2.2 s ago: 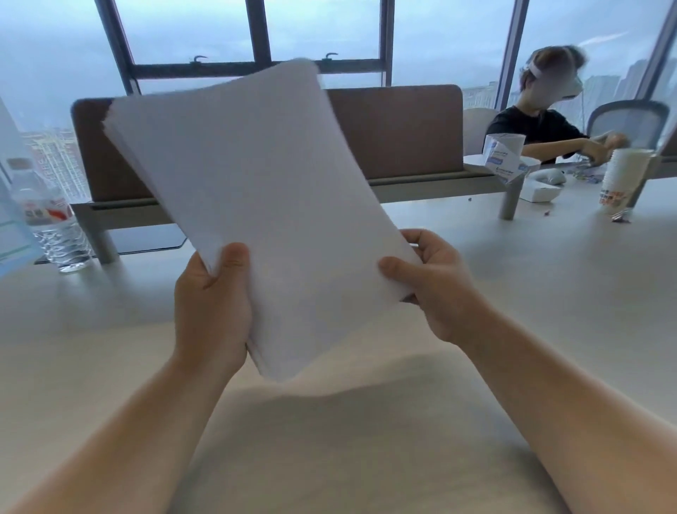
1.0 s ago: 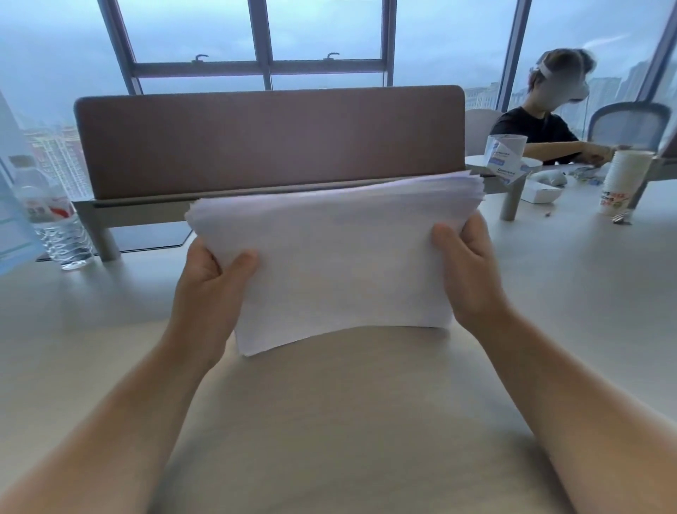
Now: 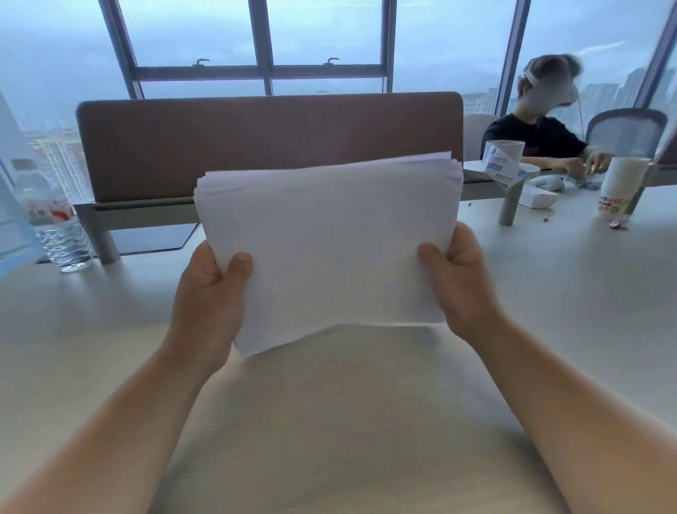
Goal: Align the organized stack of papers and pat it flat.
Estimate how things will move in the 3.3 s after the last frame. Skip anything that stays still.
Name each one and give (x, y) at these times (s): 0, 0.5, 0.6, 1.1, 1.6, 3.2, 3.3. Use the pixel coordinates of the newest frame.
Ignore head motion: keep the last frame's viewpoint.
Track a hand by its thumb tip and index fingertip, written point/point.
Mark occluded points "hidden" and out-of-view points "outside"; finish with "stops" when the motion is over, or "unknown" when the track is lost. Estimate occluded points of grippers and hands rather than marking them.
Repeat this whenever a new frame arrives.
stack of white papers: (333, 252) (338, 266) (339, 263) (343, 269) (306, 241) hidden (346, 251)
left hand: (243, 252)/(247, 240) (268, 265)/(266, 252) (269, 261)/(265, 248) (257, 248)/(247, 229) (216, 247)/(231, 251) unknown
right hand: (424, 249)/(423, 234) (419, 253)/(428, 233) (422, 246)/(433, 227) (445, 228)/(447, 221) (415, 245)/(417, 243) unknown

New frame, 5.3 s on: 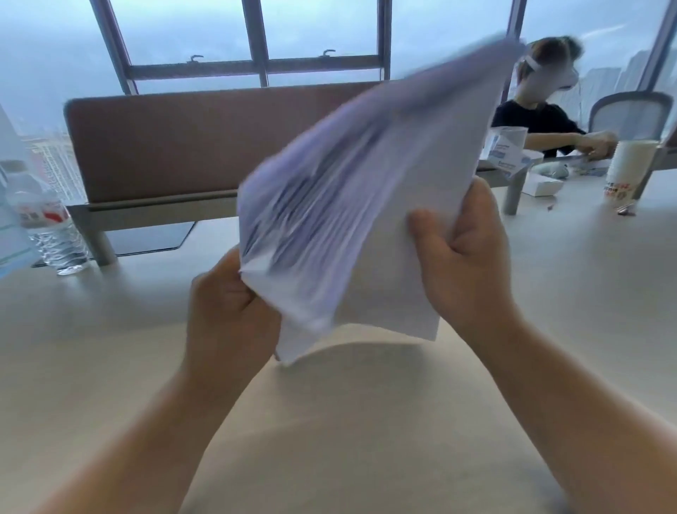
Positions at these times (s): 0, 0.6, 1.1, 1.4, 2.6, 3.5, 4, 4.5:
stack of white papers: (365, 212) (323, 215) (255, 213) (314, 220) (336, 235) (343, 262) (339, 246) (335, 249)
left hand: (288, 260)/(278, 272) (301, 258)/(284, 230) (232, 245)/(234, 232) (254, 256)/(251, 227) (260, 243)/(253, 230) (246, 240)/(243, 234) (260, 240)/(252, 225) (268, 248)/(259, 240)
right hand: (412, 214)/(425, 197) (399, 227)/(414, 177) (377, 260)/(378, 246) (405, 254)/(402, 234) (429, 219)/(432, 202) (453, 213)/(447, 210) (452, 208)/(445, 194) (442, 217)/(434, 213)

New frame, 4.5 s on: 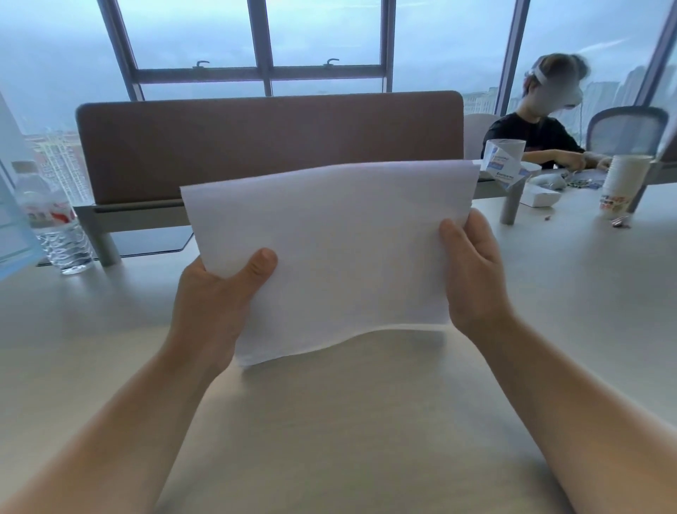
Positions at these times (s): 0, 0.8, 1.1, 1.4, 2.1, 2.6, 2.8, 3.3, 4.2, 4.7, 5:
stack of white papers: (338, 254) (295, 228) (357, 266) (346, 277) (353, 227) (325, 215) (336, 225) (332, 215) (330, 232) (329, 227) (321, 236)
left hand: (274, 253)/(266, 244) (232, 245)/(241, 241) (286, 276)/(301, 257) (280, 276)/(297, 282) (274, 247)/(278, 248) (264, 246)/(281, 237) (268, 254)/(269, 242) (272, 250)/(270, 232) (291, 263)/(283, 239) (284, 256)/(279, 238) (264, 254)/(282, 258)
right hand: (442, 226)/(435, 222) (396, 248)/(394, 242) (403, 281)/(399, 252) (403, 261)/(397, 244) (431, 228)/(426, 244) (398, 240)/(390, 218) (413, 236)/(415, 211) (415, 227)/(415, 208) (387, 252)/(380, 235) (392, 244)/(393, 224) (372, 264)/(372, 249)

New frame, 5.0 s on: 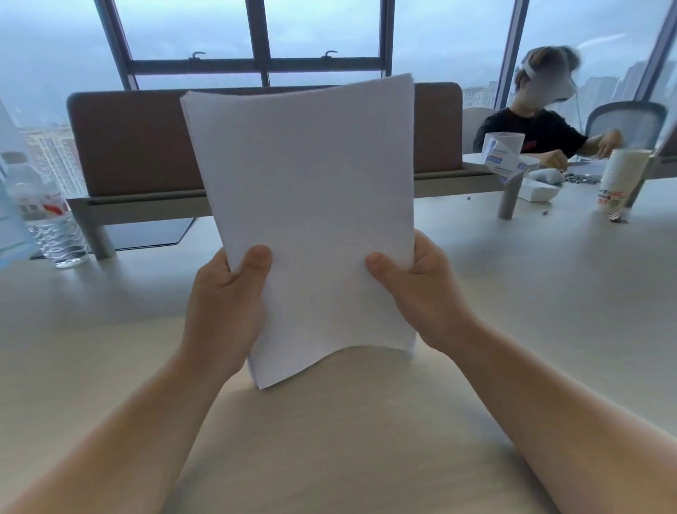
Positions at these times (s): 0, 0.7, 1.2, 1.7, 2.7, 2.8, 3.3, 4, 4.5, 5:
stack of white papers: (317, 228) (334, 230) (321, 228) (331, 249) (304, 244) (322, 242) (342, 268) (336, 219) (337, 221) (339, 204)
left hand: (259, 246)/(277, 251) (216, 245)/(233, 230) (242, 238)/(230, 229) (266, 250)/(251, 235) (229, 252)/(240, 249) (264, 263)/(265, 248) (276, 261)/(301, 277) (252, 242)/(268, 239) (252, 232)/(264, 227) (270, 236)/(279, 223)
right hand: (368, 256)/(369, 241) (409, 260)/(402, 237) (411, 250)/(404, 225) (413, 233)/(410, 220) (402, 245)/(401, 238) (379, 260)/(374, 249) (387, 270)/(392, 245) (412, 222)/(406, 208) (420, 212)/(414, 198) (424, 210)/(415, 201)

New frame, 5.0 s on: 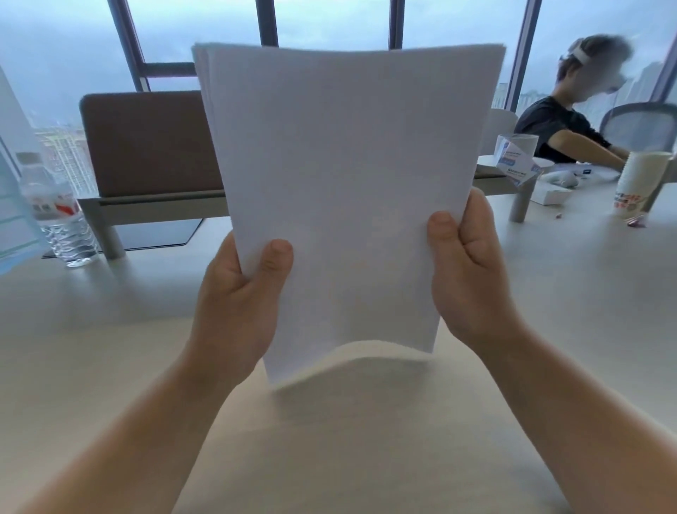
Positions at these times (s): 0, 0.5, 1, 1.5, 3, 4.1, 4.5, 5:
stack of white papers: (349, 207) (331, 260) (324, 235) (339, 247) (344, 265) (348, 286) (361, 265) (344, 226)
left hand: (278, 239)/(288, 226) (262, 250)/(276, 253) (279, 263)/(278, 236) (245, 262)/(255, 246) (233, 229)/(246, 233) (265, 266)/(279, 263) (295, 280)/(309, 285) (290, 246)/(291, 246)
right hand: (436, 214)/(427, 204) (392, 255)/(390, 244) (400, 266)/(396, 247) (426, 255)/(425, 231) (435, 235)/(438, 215) (393, 298)/(381, 284) (417, 262)/(412, 230) (415, 232)/(415, 207)

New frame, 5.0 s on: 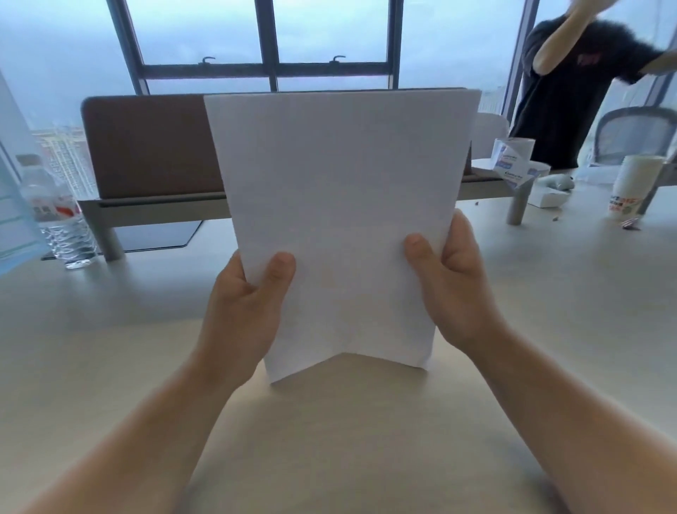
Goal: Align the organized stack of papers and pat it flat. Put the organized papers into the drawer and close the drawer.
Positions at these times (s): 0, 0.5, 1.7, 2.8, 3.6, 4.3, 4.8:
stack of white papers: (344, 228) (363, 269) outside outside outside outside outside
left hand: (290, 247)/(291, 247) (292, 269)/(315, 271) outside outside outside outside unknown
right hand: (414, 234)/(414, 210) (435, 270)/(434, 268) outside outside outside outside unknown

